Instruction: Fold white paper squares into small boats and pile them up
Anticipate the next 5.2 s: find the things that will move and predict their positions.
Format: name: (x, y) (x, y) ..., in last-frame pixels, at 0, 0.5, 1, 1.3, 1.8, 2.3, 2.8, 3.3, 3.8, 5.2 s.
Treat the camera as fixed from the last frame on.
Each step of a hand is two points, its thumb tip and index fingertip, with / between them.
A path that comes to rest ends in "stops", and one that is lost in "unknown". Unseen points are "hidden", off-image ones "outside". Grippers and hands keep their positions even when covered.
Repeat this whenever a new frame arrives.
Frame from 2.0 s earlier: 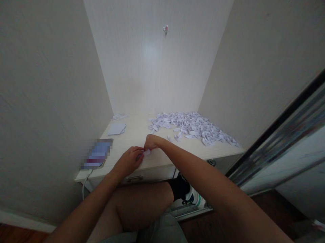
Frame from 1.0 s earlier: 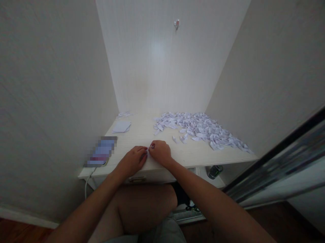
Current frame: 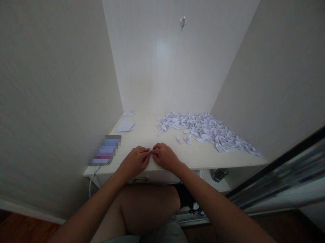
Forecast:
white folded paper boat: (151, 151) (151, 151) (152, 153) (153, 154) (153, 151) (162, 142) (157, 141) (158, 142) (159, 143) (154, 142)
left hand: (149, 156)/(153, 153) (149, 157)/(154, 154) (149, 157)/(152, 154) (149, 157)/(153, 154) (150, 149)/(153, 150) (162, 146)/(156, 146) (160, 145)/(156, 144) (161, 145)/(156, 143) (161, 146)/(156, 145) (157, 143)/(148, 139)
right hand: (154, 153)/(152, 154) (155, 152)/(150, 151) (155, 155)/(149, 149) (163, 162)/(156, 153) (159, 164)/(157, 152) (163, 150)/(165, 139) (160, 143)/(157, 137) (160, 144)/(157, 140) (160, 143)/(160, 139) (163, 145)/(162, 135)

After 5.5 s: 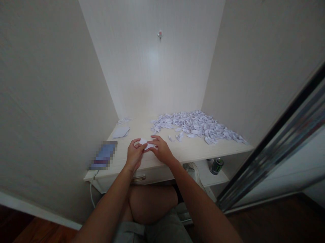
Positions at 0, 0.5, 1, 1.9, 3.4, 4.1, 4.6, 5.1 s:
white folded paper boat: (146, 144) (150, 144) (153, 145) (151, 144) (150, 143) (149, 143) (149, 144) (149, 148)
left hand: (148, 143)/(141, 139) (150, 144)/(149, 143) (149, 144)/(149, 145) (148, 143)/(146, 142) (147, 147)/(147, 145) (147, 146)/(143, 143) (147, 145)/(145, 146) (143, 147)/(144, 147)
right hand: (149, 147)/(146, 143) (152, 143)/(152, 143) (153, 143)/(154, 141) (156, 141)/(156, 142) (154, 146)/(153, 144) (152, 144)/(155, 143) (153, 144)/(153, 145) (153, 145)/(152, 146)

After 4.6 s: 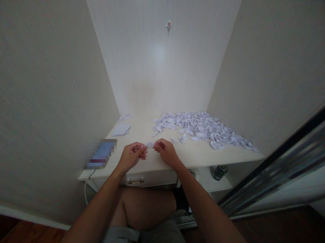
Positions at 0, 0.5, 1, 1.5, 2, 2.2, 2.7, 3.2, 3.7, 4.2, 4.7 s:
white folded paper boat: (150, 145) (149, 150) (150, 152) (151, 153) (151, 153) (151, 154) (152, 155) (155, 161) (153, 167) (149, 172) (150, 189)
left hand: (148, 147)/(146, 147) (144, 149)/(144, 148) (147, 151)/(147, 150) (147, 152)/(149, 150) (146, 152)/(149, 150) (147, 152)/(149, 151) (147, 153)/(150, 152) (155, 163)/(154, 162) (151, 163)/(152, 172) (143, 167)/(149, 174) (147, 195)/(148, 191)
right hand: (154, 145)/(154, 146) (154, 148)/(153, 148) (155, 149)/(153, 148) (156, 149)/(152, 149) (155, 150)/(152, 149) (155, 150)/(152, 151) (156, 151)/(154, 151) (156, 157)/(156, 156) (156, 163)/(156, 164) (153, 169)/(153, 168) (155, 198)/(149, 176)

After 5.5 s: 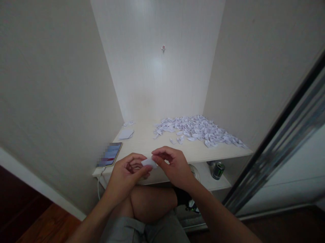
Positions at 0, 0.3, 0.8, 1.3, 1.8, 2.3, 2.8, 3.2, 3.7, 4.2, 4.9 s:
right hand: (152, 157)/(151, 155) (151, 159)/(149, 156) (153, 157)/(153, 161) (152, 157)/(151, 156) (153, 158)/(150, 154) (154, 160)/(152, 159) (154, 162)/(154, 160) (157, 159)/(153, 160) (156, 162)/(154, 161) (155, 162)/(158, 159) (155, 160)/(158, 157)

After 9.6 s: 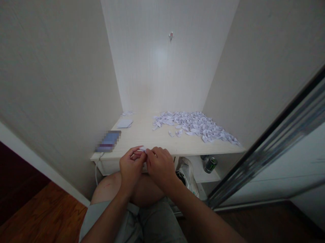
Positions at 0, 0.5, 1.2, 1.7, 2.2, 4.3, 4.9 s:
white folded paper boat: (143, 150) (142, 157) (143, 160) (144, 164) (151, 152) hidden hidden
white paper square: hidden hidden hidden hidden hidden (145, 118) (148, 132)
left hand: (147, 151)/(143, 146) (145, 157)/(144, 151) (146, 162)/(145, 158) (145, 164)/(146, 163) (144, 167)/(145, 162) (151, 174)/(155, 169) (148, 132)/(143, 129)
right hand: (147, 155)/(146, 153) (148, 163)/(144, 157) (147, 164)/(148, 167) (149, 167)/(151, 173) (157, 153)/(158, 158) (148, 112)/(146, 112) (150, 126)/(150, 125)

